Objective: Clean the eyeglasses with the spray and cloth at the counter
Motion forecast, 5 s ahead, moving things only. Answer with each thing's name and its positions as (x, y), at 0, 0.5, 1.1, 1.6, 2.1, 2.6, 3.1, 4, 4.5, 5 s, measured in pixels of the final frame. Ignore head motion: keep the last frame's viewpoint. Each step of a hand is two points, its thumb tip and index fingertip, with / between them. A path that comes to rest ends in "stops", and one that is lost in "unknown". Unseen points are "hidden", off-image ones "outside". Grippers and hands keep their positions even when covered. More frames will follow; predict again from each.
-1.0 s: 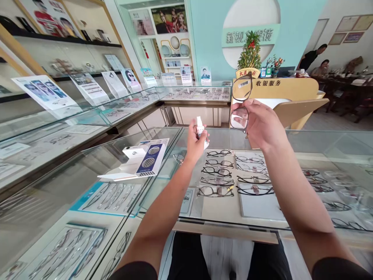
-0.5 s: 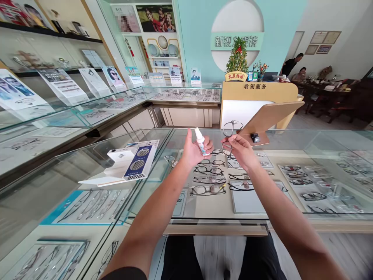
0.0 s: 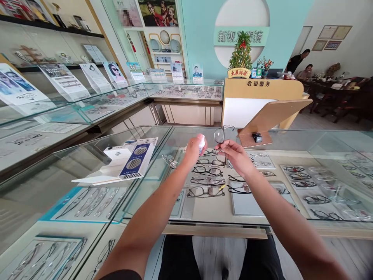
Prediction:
round dark-framed eyeglasses: (220, 145) (229, 138) (230, 137) (230, 137) (229, 137) (229, 138) (230, 137) (226, 139) stops
small white spray bottle: (201, 144) hidden (178, 131) (178, 140) (182, 140) stops
beige cleaning cloth: hidden (191, 147) (191, 147) (191, 147) (194, 145) (189, 143) (211, 141) (227, 152) stops
left hand: (203, 134)/(204, 151) (204, 137)/(204, 156) (182, 134)/(181, 133) (178, 142)/(171, 135) (193, 154)/(195, 150) (187, 142)/(186, 141) (203, 135)/(200, 136) (226, 150)/(222, 144) (230, 155)/(226, 154) (223, 145)/(222, 155)
right hand: (221, 145)/(222, 148) (231, 139)/(230, 142) (233, 137)/(233, 140) (233, 137)/(233, 140) (232, 138)/(232, 141) (231, 139)/(232, 141) (232, 138)/(233, 141) (230, 140)/(229, 143) (228, 141)/(227, 145) (227, 141)/(229, 148)

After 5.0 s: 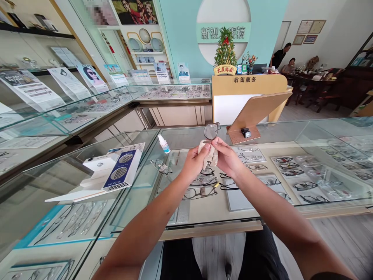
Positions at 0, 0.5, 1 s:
left hand: (210, 145)/(210, 154) (215, 149)/(214, 148) (215, 150)/(215, 149)

